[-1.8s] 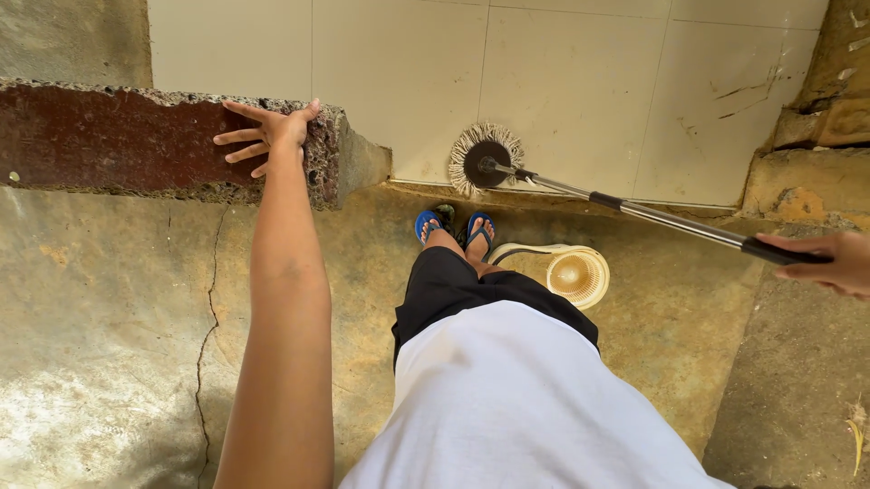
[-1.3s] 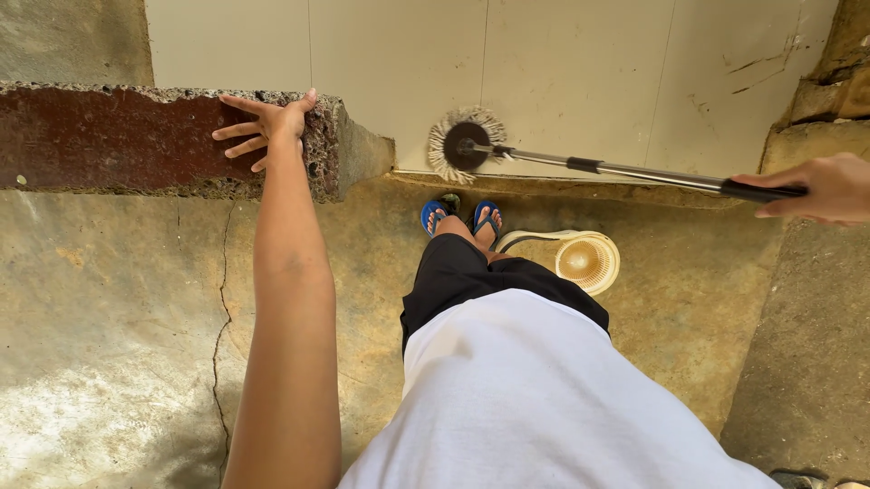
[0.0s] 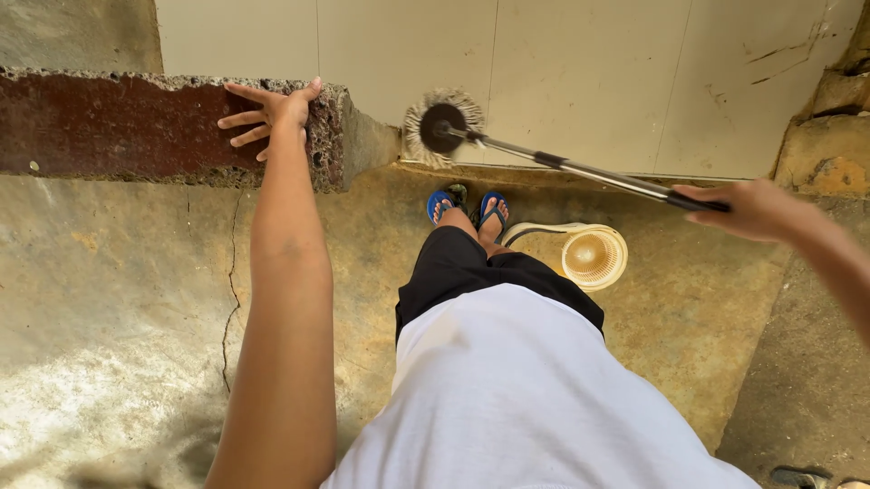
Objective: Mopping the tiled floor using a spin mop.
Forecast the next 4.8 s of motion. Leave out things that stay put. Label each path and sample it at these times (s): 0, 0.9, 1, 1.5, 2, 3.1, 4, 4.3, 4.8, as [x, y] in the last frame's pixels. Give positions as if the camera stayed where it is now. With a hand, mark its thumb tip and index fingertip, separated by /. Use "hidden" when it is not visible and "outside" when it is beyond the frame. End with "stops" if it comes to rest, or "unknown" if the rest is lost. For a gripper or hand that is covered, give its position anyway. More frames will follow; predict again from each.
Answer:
spin mop with metal handle: [549, 160] [523, 157] [497, 129] [457, 78] [566, 180] [471, 59] [420, 103] outside [429, 43]
left hand: [318, 80]/[223, 88] [314, 72]/[215, 80] [313, 72]/[215, 81] [312, 78]/[213, 84] [310, 72]/[212, 81] [305, 76]/[209, 89] [305, 85]/[301, 79] stops
right hand: [687, 226]/[678, 195] [616, 252]/[613, 226] [580, 222]/[577, 195] [534, 162]/[526, 141] [661, 296]/[652, 273] [526, 161]/[530, 132] [438, 209]/[451, 184] [446, 76]/[451, 70] [453, 168]/[465, 132]

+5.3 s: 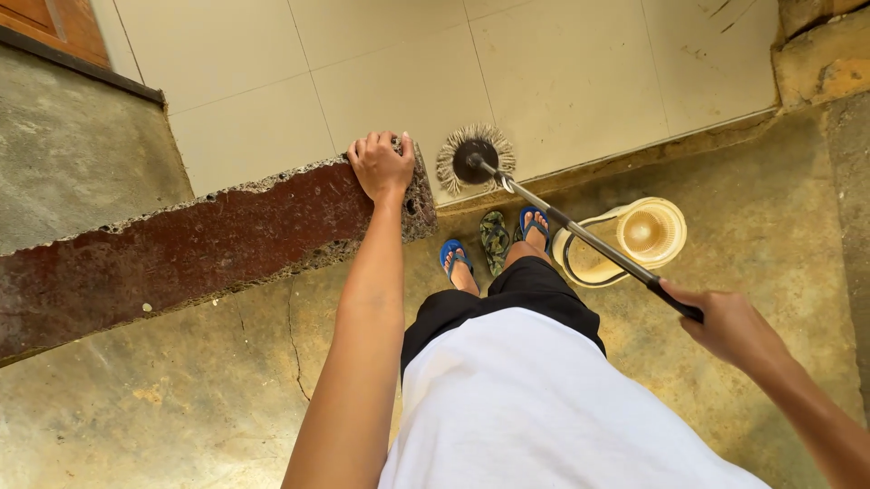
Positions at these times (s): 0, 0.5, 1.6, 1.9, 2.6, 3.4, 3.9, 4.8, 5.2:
spin mop with metal handle: [557, 217] [463, 108] [563, 224] [550, 239] [502, 205] [551, 244] [534, 245] [539, 244] [589, 240]
left hand: [404, 136]/[393, 140] [402, 135]/[392, 142] [571, 234]/[555, 219] [592, 260]/[588, 262] [523, 224]/[505, 222] [581, 269]/[559, 262] [557, 269]/[555, 275] [567, 265]/[549, 261] [614, 261]/[588, 259]
right hand: [689, 323]/[662, 285] [544, 187]/[526, 159] [690, 316]/[680, 271] [652, 355]/[646, 310] [574, 317]/[572, 272] [625, 377]/[625, 331] [632, 366]/[622, 320] [651, 369]/[627, 312] [684, 379]/[674, 325]

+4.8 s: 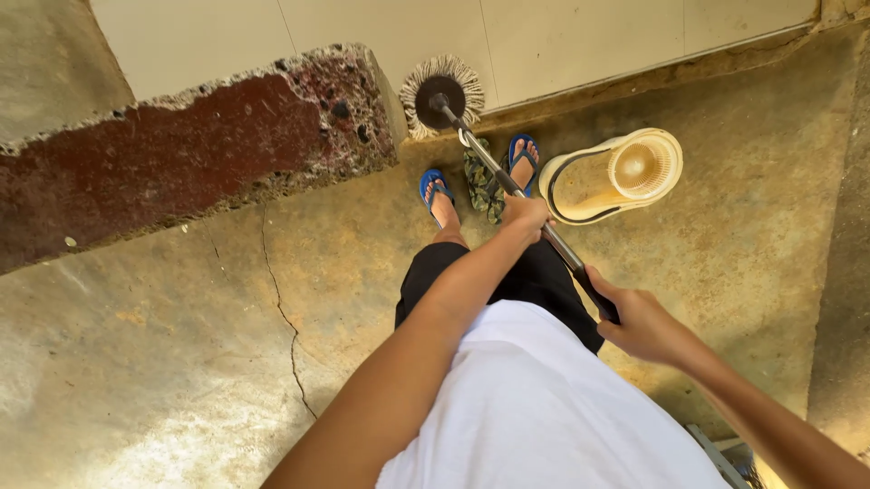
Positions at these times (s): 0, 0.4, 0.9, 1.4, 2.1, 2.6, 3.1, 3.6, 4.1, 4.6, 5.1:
spin mop with metal handle: [506, 181] [563, 178] [508, 180] [531, 44] outside [614, 127] outside outside outside outside outside
left hand: [537, 204]/[519, 199] [588, 202]/[562, 198] [543, 210]/[511, 198] [556, 77]/[525, 71] [436, 63]/[441, 28] [360, 49]/[360, 38] [368, 46]/[364, 44] [372, 34]/[369, 34] [364, 29]/[366, 32] [364, 31]/[364, 34] [370, 15]/[366, 13]
right hand: [604, 324]/[589, 263] [636, 335]/[636, 277] [596, 328]/[585, 267] [587, 174]/[593, 124] [594, 38]/[602, 6] [649, 267]/[669, 221] [652, 45]/[667, 8] outside [780, 125]/[770, 82] [683, 52]/[694, 13] outside

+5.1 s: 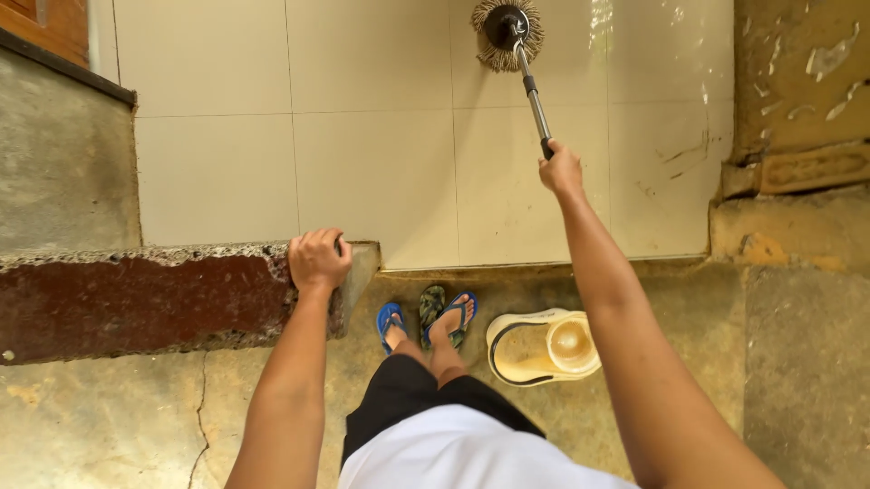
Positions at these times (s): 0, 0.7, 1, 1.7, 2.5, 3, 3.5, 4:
spin mop with metal handle: [529, 84] [568, 243] [564, 230] [572, 91] [595, 244] [610, 120] [598, 128] [590, 227]
right hand: [541, 159]/[552, 139] [611, 360]/[617, 329] [589, 341]/[596, 316] [577, 170]/[589, 151] [627, 354]/[637, 328] [622, 198]/[631, 178] [601, 221]/[608, 197] [613, 340]/[620, 309]

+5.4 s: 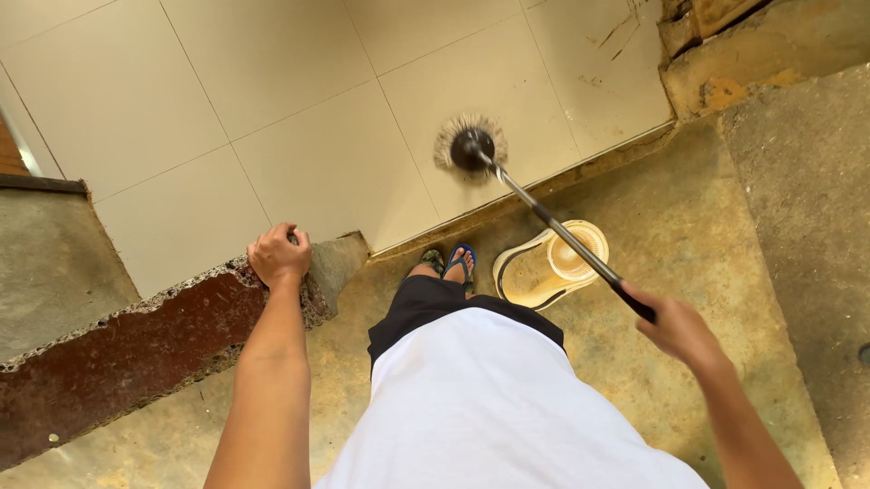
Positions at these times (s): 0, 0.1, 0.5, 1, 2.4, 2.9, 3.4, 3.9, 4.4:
spin mop with metal handle: [541, 213] [549, 228] [530, 197] [475, 100] [519, 177] [480, 170] [416, 293] [303, 297] [342, 258]
left hand: [293, 231]/[295, 229] [294, 232]/[296, 231] [296, 232]/[297, 230] [296, 236]/[297, 234] [300, 234]/[302, 232] [293, 237]/[294, 236] [340, 292]/[348, 276] [247, 331]/[275, 292] [276, 267]/[289, 256]
right hand: [642, 325]/[625, 291] [656, 340]/[639, 305] [606, 295]/[595, 270] [519, 177]/[520, 154] [578, 255]/[578, 237] [517, 259]/[525, 235] [421, 401]/[432, 367] [250, 354]/[270, 306] [351, 361]/[362, 332]

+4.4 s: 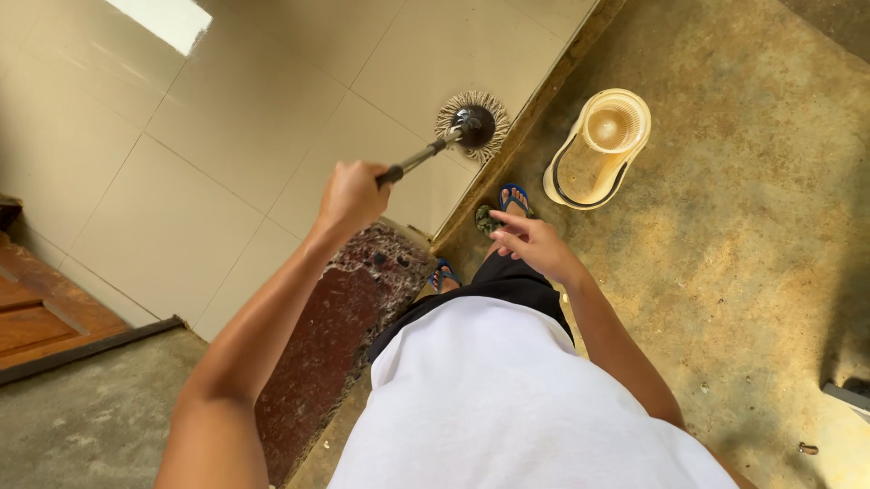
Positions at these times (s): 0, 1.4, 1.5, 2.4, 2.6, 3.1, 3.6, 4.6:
spin mop with metal handle: [436, 147] [435, 166] [424, 180] [527, 65] [518, 81] [436, 192] [449, 183] [476, 209]
left hand: [387, 186]/[391, 176] [351, 227]/[360, 202] [333, 240]/[341, 215] [476, 115]/[482, 96] [464, 135]/[469, 117] [351, 247]/[363, 220] [380, 172]/[374, 180] [409, 285]/[365, 318]
right hand: [497, 236]/[490, 213] [571, 251]/[567, 227] [571, 246]/[567, 222] [632, 233]/[632, 214] [624, 252]/[625, 234] [589, 284]/[589, 263] [604, 283]/[602, 265] [623, 161]/[599, 152]

